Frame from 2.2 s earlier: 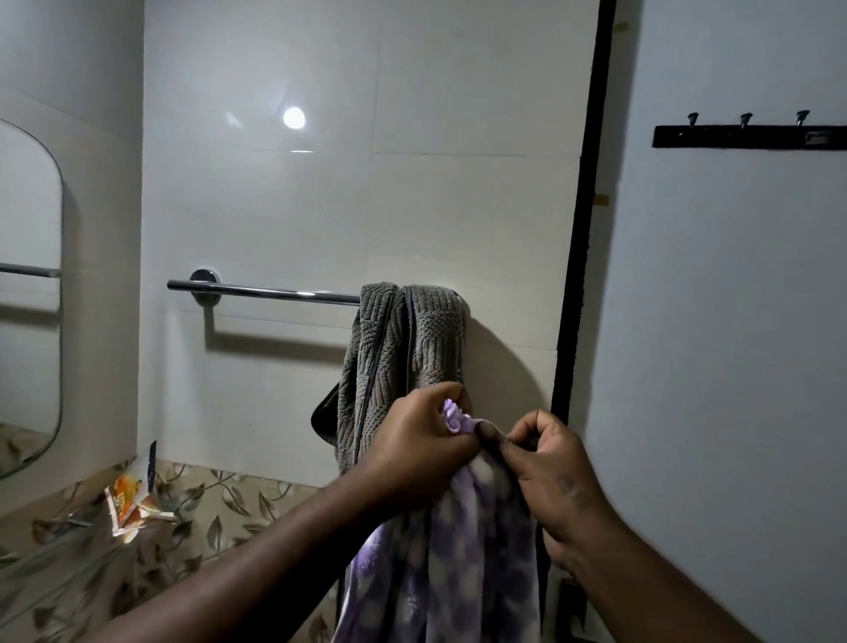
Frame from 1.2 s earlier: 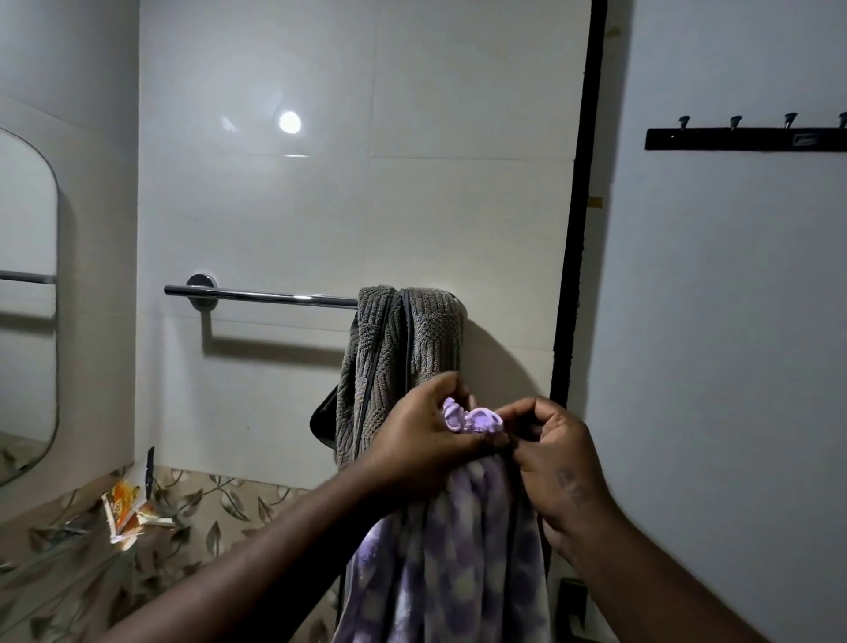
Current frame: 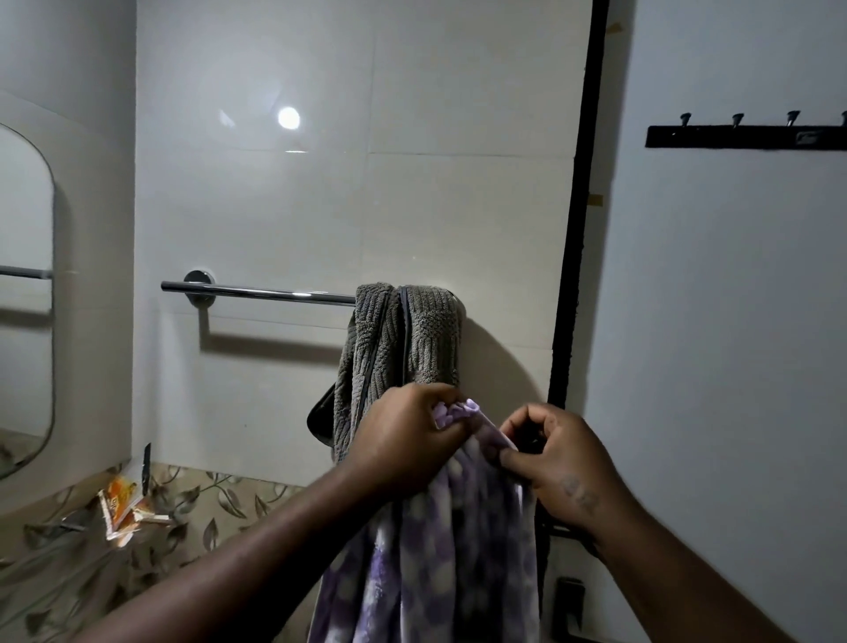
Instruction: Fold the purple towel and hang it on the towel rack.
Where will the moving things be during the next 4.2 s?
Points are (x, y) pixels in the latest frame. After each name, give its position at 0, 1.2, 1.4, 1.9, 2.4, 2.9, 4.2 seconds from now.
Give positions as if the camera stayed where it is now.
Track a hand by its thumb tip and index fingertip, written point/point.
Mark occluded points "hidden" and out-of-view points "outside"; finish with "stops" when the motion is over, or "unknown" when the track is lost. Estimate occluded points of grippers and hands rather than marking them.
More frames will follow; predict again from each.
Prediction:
purple polka-dot towel: (439, 550) (420, 542) (427, 539) (436, 537) (413, 560) (411, 560) (424, 569)
left hand: (480, 415)/(459, 415) (454, 413)/(431, 416) (448, 406)/(425, 409) (447, 406)/(417, 407) (467, 418)/(449, 428) (456, 394)/(415, 405) (456, 417)/(417, 448)
right hand: (495, 456)/(506, 449) (481, 482)/(486, 487) (505, 468)/(501, 475) (537, 460)/(542, 464) (440, 475)/(447, 471) (438, 469)/(442, 471) (439, 467)/(443, 472)

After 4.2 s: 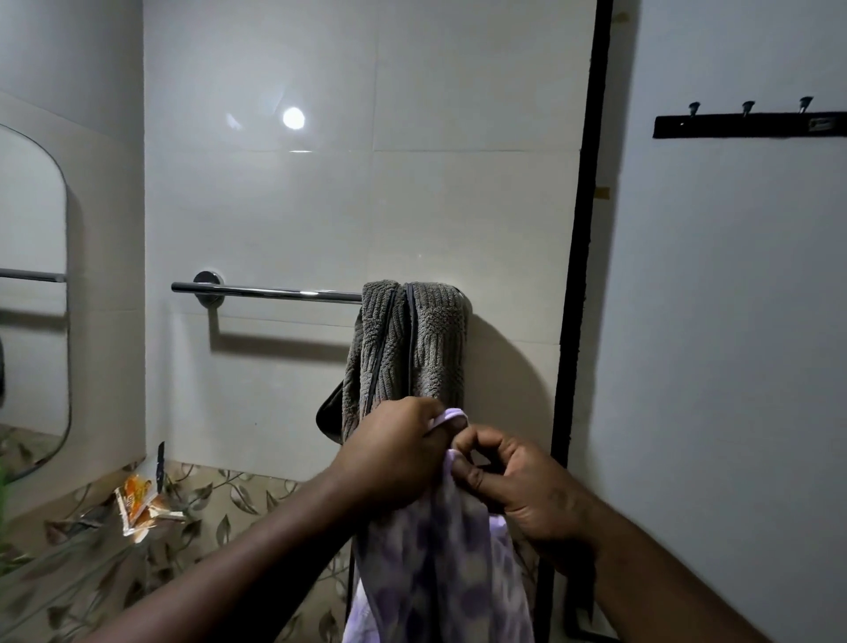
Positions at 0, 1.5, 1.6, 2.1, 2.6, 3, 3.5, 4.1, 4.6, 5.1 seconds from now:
purple polka-dot towel: (434, 563) (464, 549) (460, 553) (453, 560) (459, 566) (452, 573) (455, 570) (475, 549) (471, 546) (479, 526)
left hand: (464, 412)/(425, 443) (466, 435)/(467, 427) (466, 439)/(463, 427) (469, 448)/(456, 437) (461, 463)/(452, 448) (445, 463)/(444, 445) (477, 463)/(470, 460) (472, 435)/(467, 437) (473, 437)/(461, 441) (462, 466)/(442, 499)
right hand: (448, 462)/(452, 467) (463, 416)/(468, 423) (459, 425)/(465, 428) (464, 433)/(469, 442) (450, 445)/(458, 453) (449, 462)/(450, 456) (468, 460)/(472, 464) (477, 438)/(462, 441) (479, 410)/(472, 428) (529, 380)/(523, 391)

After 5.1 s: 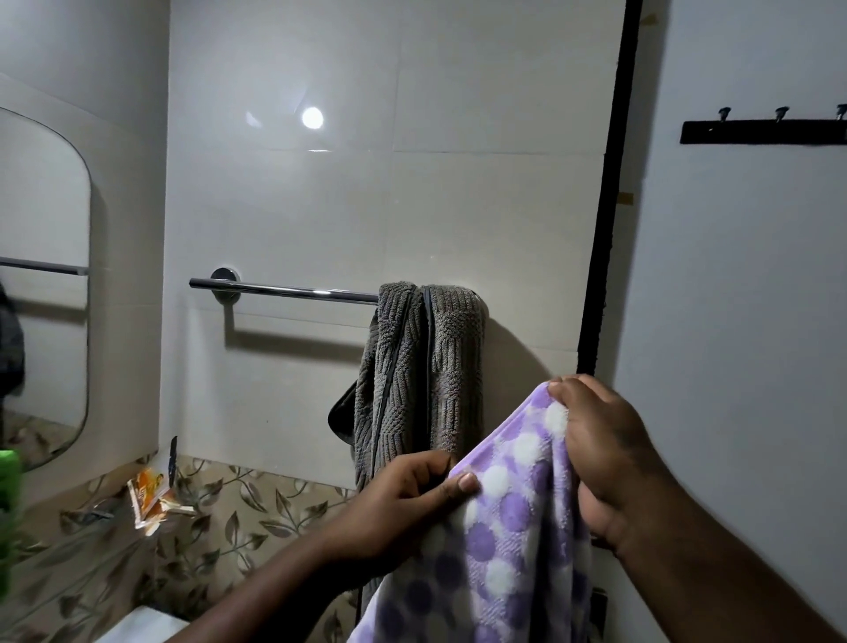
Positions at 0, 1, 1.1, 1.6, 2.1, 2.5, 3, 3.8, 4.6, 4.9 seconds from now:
purple polka-dot towel: (496, 537) (482, 553) (470, 579) (469, 556) (466, 581) (455, 584) (473, 581) (440, 580) (461, 580) (478, 557)
left hand: (481, 475)/(458, 507) (464, 448)/(452, 435) (473, 452)/(465, 444) (458, 467)/(434, 476) (476, 462)/(453, 465) (467, 470)/(454, 469) (478, 494)/(446, 496) (467, 476)/(451, 482) (454, 538)/(463, 517) (439, 556)/(445, 547)
right hand: (550, 388)/(544, 399) (492, 408)/(515, 413) (440, 490)/(448, 455) (512, 429)/(521, 446) (470, 474)/(443, 448) (476, 497)/(439, 445) (484, 453)/(473, 448) (475, 499)/(439, 439) (489, 452)/(483, 459) (522, 445)/(516, 453)

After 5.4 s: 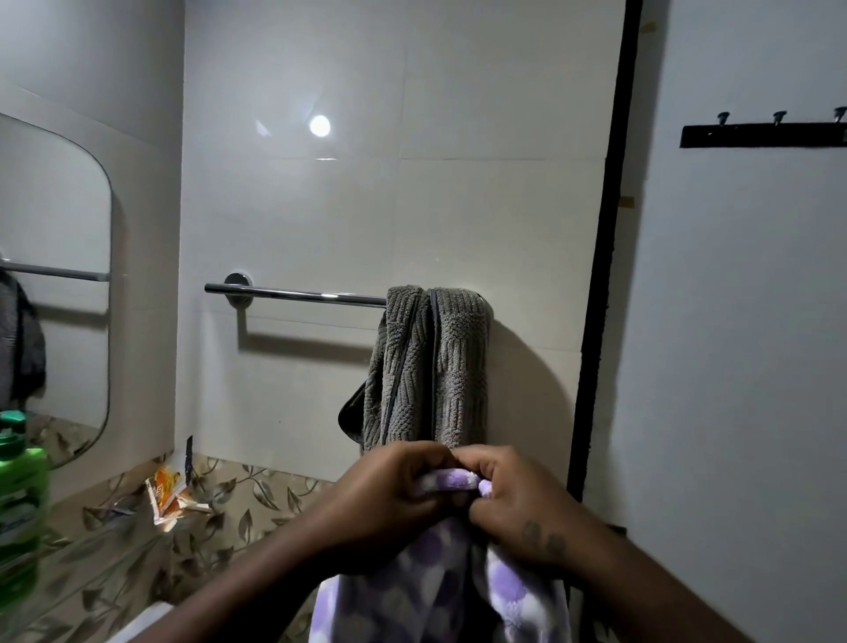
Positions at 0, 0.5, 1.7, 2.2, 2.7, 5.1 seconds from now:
purple polka-dot towel: (437, 581) (450, 538) (466, 569) (475, 571) (476, 562) (517, 516)
left hand: (474, 494)/(455, 495) (405, 455)/(376, 473) (466, 458)/(460, 445) (488, 475)/(491, 455) (517, 457)/(488, 455) (402, 496)/(388, 485)
right hand: (477, 507)/(435, 488) (519, 462)/(493, 459) (464, 457)/(471, 453) (488, 479)/(494, 461) (511, 455)/(497, 463) (619, 371)/(606, 379)

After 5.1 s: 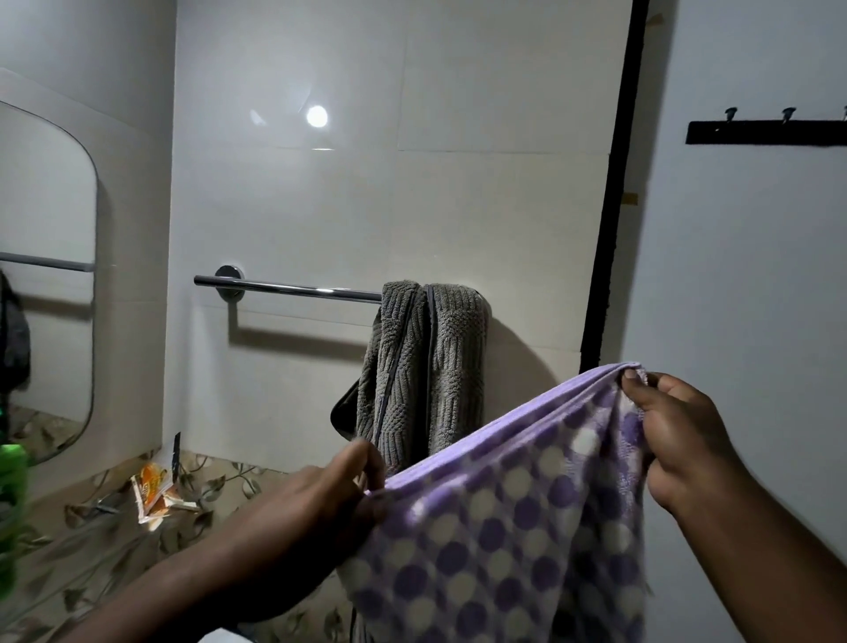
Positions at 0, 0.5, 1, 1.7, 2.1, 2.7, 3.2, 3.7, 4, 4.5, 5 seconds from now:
purple polka-dot towel: (516, 524) (515, 509) (493, 504) (467, 497) (477, 541) (513, 573) (497, 600) (487, 580) (425, 560) (293, 457) (273, 356)
left hand: (396, 502)/(381, 490) (378, 474)/(366, 472) (359, 411)/(343, 422) (362, 324)/(351, 329) (478, 391)/(472, 407) (535, 420)/(505, 440) (512, 398)/(538, 334) (570, 363)/(501, 332) (525, 344)/(456, 320) (382, 263)/(328, 254) (318, 181)/(302, 164)
right hand: (623, 373)/(608, 381) (628, 365)/(616, 372) (636, 370)/(622, 376) (613, 360)/(615, 373) (515, 379)/(525, 393) (532, 382)/(557, 415) (519, 408)/(550, 379) (524, 402)/(516, 386) (449, 568)/(454, 489) (330, 456)/(331, 416) (293, 338)/(304, 322)

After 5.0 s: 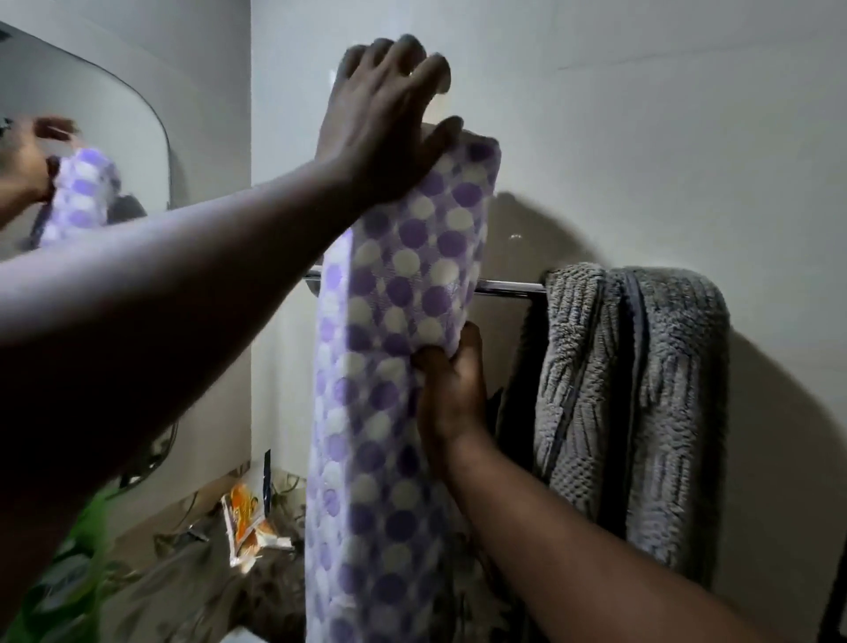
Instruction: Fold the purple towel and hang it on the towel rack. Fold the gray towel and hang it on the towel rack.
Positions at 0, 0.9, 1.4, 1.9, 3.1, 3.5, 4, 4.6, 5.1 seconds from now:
purple polka-dot towel: (390, 378) (372, 417) (365, 408) (374, 432) (353, 463) stops
gray textured towel: (633, 418) (633, 418) (633, 418) (633, 418) (610, 440) (634, 455) (682, 513) (788, 639) outside
left hand: (456, 116)/(427, 96) (455, 257)/(425, 290) unknown
right hand: (419, 353)/(428, 328) (401, 340)/(439, 314) (397, 334)/(420, 317) (396, 330)/(459, 311) (643, 507)/(663, 512) (733, 639)/(755, 603) unknown

